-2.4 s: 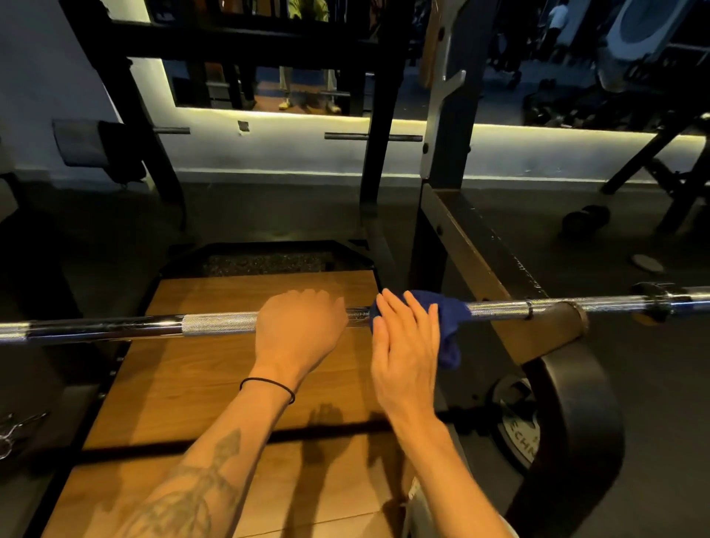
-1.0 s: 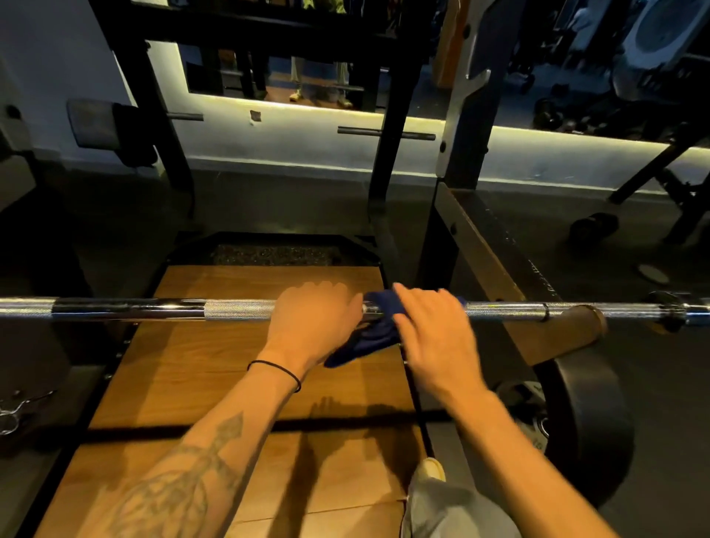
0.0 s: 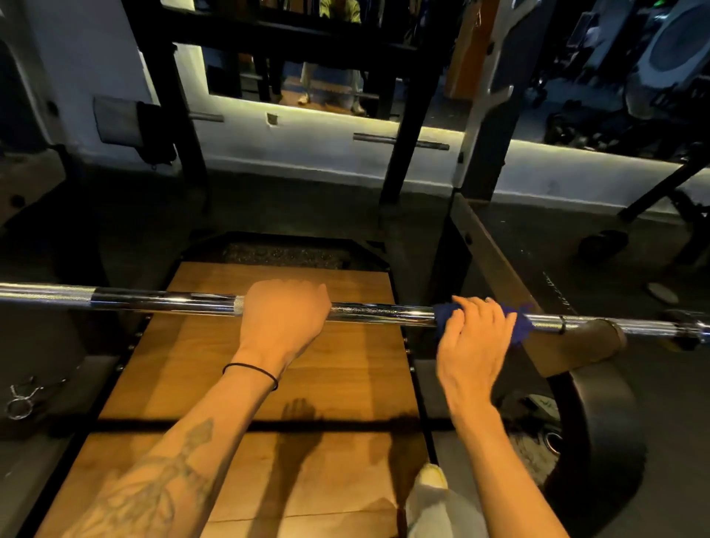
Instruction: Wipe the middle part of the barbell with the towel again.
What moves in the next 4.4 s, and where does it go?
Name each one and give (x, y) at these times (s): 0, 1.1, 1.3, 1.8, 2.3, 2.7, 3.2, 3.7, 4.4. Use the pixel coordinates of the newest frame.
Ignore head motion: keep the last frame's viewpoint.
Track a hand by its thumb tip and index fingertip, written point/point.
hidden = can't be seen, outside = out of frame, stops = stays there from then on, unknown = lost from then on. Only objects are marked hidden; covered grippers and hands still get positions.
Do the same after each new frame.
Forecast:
blue towel: (483, 321) (362, 320) (463, 326) (427, 330) (348, 320) (408, 315) (459, 313) (468, 323) (465, 314)
left hand: (322, 282)/(301, 307) (316, 290)/(301, 307) (317, 289)/(302, 311) (319, 291)/(302, 310) (317, 291)/(304, 309) (319, 287)/(309, 308) (318, 287)/(310, 308) (316, 287)/(305, 309) (264, 283)/(238, 308)
right hand: (463, 311)/(458, 303) (380, 313)/(383, 296) (456, 312)/(456, 309) (436, 312)/(438, 301) (360, 319)/(361, 297) (380, 307)/(381, 297) (434, 303)/(431, 304) (461, 320)/(468, 303) (439, 315)/(443, 302)

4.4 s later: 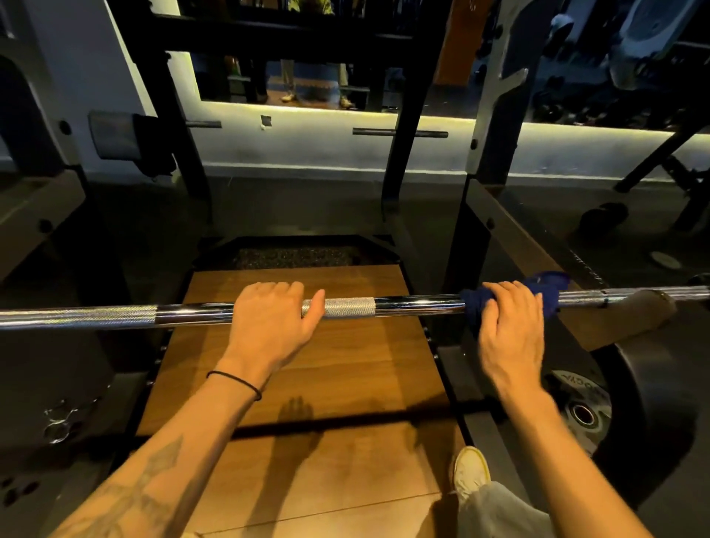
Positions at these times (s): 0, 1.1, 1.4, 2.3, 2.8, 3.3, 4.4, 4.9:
blue towel: (516, 297) (359, 317) (489, 306) (384, 311) (336, 327) (283, 331) (416, 325) (308, 331)
left hand: (321, 284)/(295, 311) (317, 286)/(301, 308) (316, 285)/(301, 308) (315, 290)/(301, 308) (220, 285)/(196, 311) (215, 287)/(199, 316) stops
right hand: (491, 301)/(489, 288) (377, 309)/(373, 290) (463, 305)/(462, 288) (339, 304)/(337, 295) (330, 301)/(327, 307) (298, 310)/(304, 300) (432, 295)/(428, 301) (328, 306)/(336, 290)

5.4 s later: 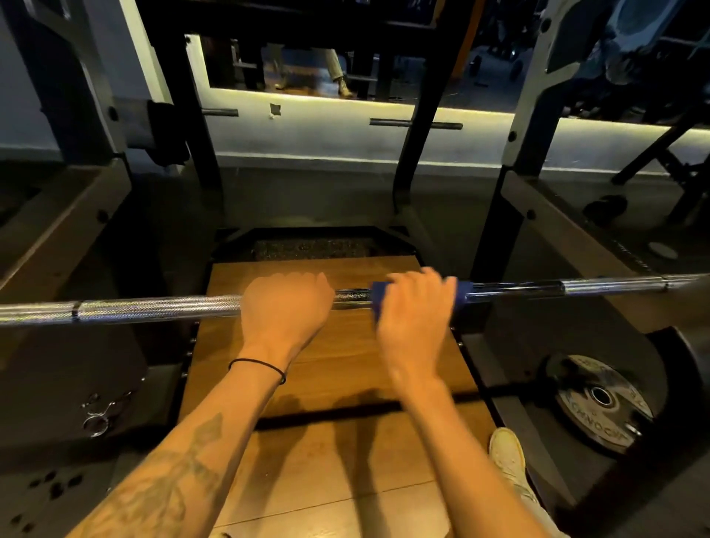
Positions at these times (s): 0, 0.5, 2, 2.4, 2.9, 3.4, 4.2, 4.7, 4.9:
blue towel: (419, 298) (464, 299) (363, 310) (439, 303) (388, 319) (279, 315) (394, 308) (376, 303) (442, 308)
left hand: (319, 270)/(303, 303) (315, 274)/(300, 304) (263, 278)/(244, 311) (261, 279)/(244, 310) (196, 304)/(174, 302) (191, 282)/(172, 310) stops
right hand: (398, 286)/(394, 284) (463, 285)/(462, 278) (336, 300)/(340, 283) (430, 287)/(429, 282) (402, 295)/(408, 279) (290, 311)/(292, 284) (407, 293)/(408, 276) (398, 289)/(399, 274) (448, 288)/(449, 278)

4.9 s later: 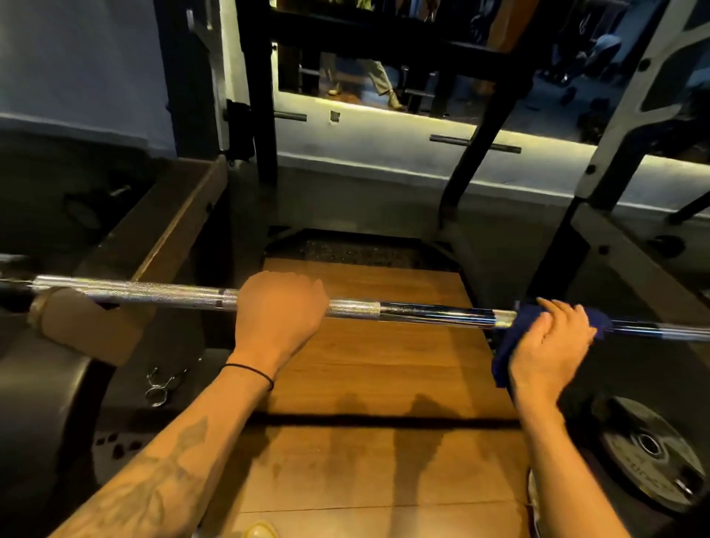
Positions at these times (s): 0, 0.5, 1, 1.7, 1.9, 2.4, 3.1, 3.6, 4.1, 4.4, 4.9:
blue towel: (535, 333) (403, 310) (357, 311) (358, 308) (331, 320) (356, 317) (278, 320) (360, 317) (313, 319) (209, 306) (279, 314)
left hand: (317, 277)/(297, 303) (318, 278)/(298, 301) (307, 285)/(293, 304) (311, 274)/(297, 297) (321, 273)/(307, 289) (368, 294)/(356, 311) (376, 301)/(363, 314) (375, 267)/(363, 275) (320, 301)/(308, 313) (255, 288)/(245, 300) (293, 294)/(283, 310)
right hand: (547, 315)/(543, 305) (440, 314)/(437, 291) (327, 309)/(328, 285) (326, 304)/(327, 291) (331, 308)/(330, 275) (435, 281)/(439, 320) (439, 281)/(440, 319) (435, 283)/(439, 316) (445, 284)/(447, 315) (439, 282)/(441, 315) (439, 279)/(439, 316)

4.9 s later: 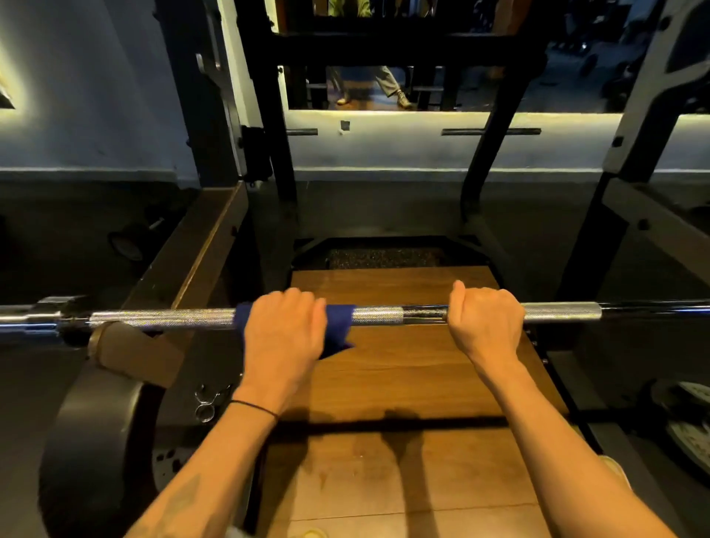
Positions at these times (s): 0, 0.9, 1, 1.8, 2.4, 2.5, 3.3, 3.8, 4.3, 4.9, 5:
blue towel: (305, 327) (238, 325) (304, 327) (216, 324) (221, 331) (220, 324) (253, 324) (238, 325) (290, 332) (301, 329) (221, 331)
left hand: (317, 308)/(309, 323) (267, 310)/(265, 317) (338, 311)/(336, 320) (242, 302)/(248, 320) (211, 298)/(215, 316) (228, 299)/(236, 317) (283, 303)/(287, 320) (223, 299)/(226, 320) (282, 303)/(269, 321) (295, 305)/(284, 313) (216, 299)/(215, 319)
right hand: (460, 278)/(464, 315) (463, 283)/(468, 319) (459, 282)/(465, 319) (392, 303)/(395, 284) (390, 300)/(385, 271) (391, 295)/(392, 275) (392, 290)/(394, 282) (397, 284)/(411, 311) (398, 297)/(407, 297) (391, 286)/(400, 289) (394, 287)/(405, 298)

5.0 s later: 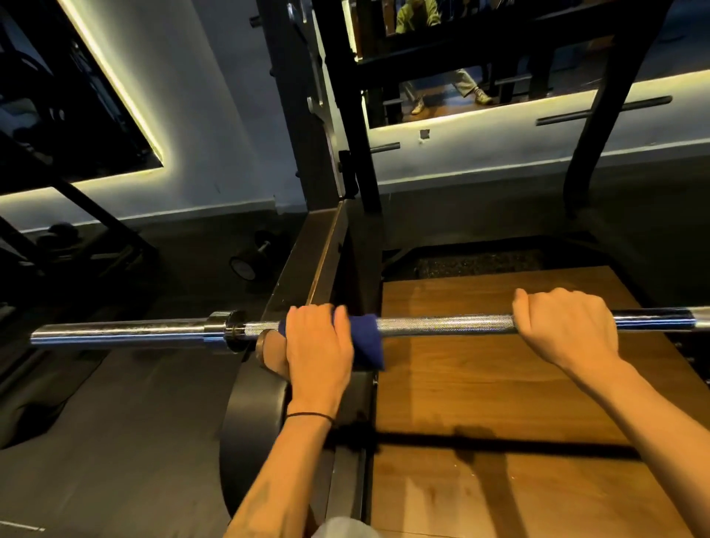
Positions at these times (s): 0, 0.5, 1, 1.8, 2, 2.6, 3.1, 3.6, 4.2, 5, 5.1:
blue towel: (346, 338) (467, 337) (352, 339) (337, 343) (362, 341) (361, 345) (337, 333) (224, 298) (277, 346) (286, 335) (289, 330)
left hand: (341, 310)/(340, 327) (505, 311)/(497, 331) (348, 324)/(342, 314) (387, 320)/(384, 335) (364, 314)/(357, 335) (362, 328)/(355, 332) (354, 313)/(359, 323) (149, 231)/(177, 241) (269, 353)/(266, 328) (288, 325)/(285, 320) (285, 316)/(284, 313)
right hand: (516, 292)/(528, 304) (517, 290)/(535, 321) (528, 300)/(546, 332) (403, 300)/(419, 313) (413, 310)/(423, 320) (414, 301)/(424, 324) (414, 296)/(432, 322) (414, 299)/(426, 335) (418, 301)/(427, 334) stops

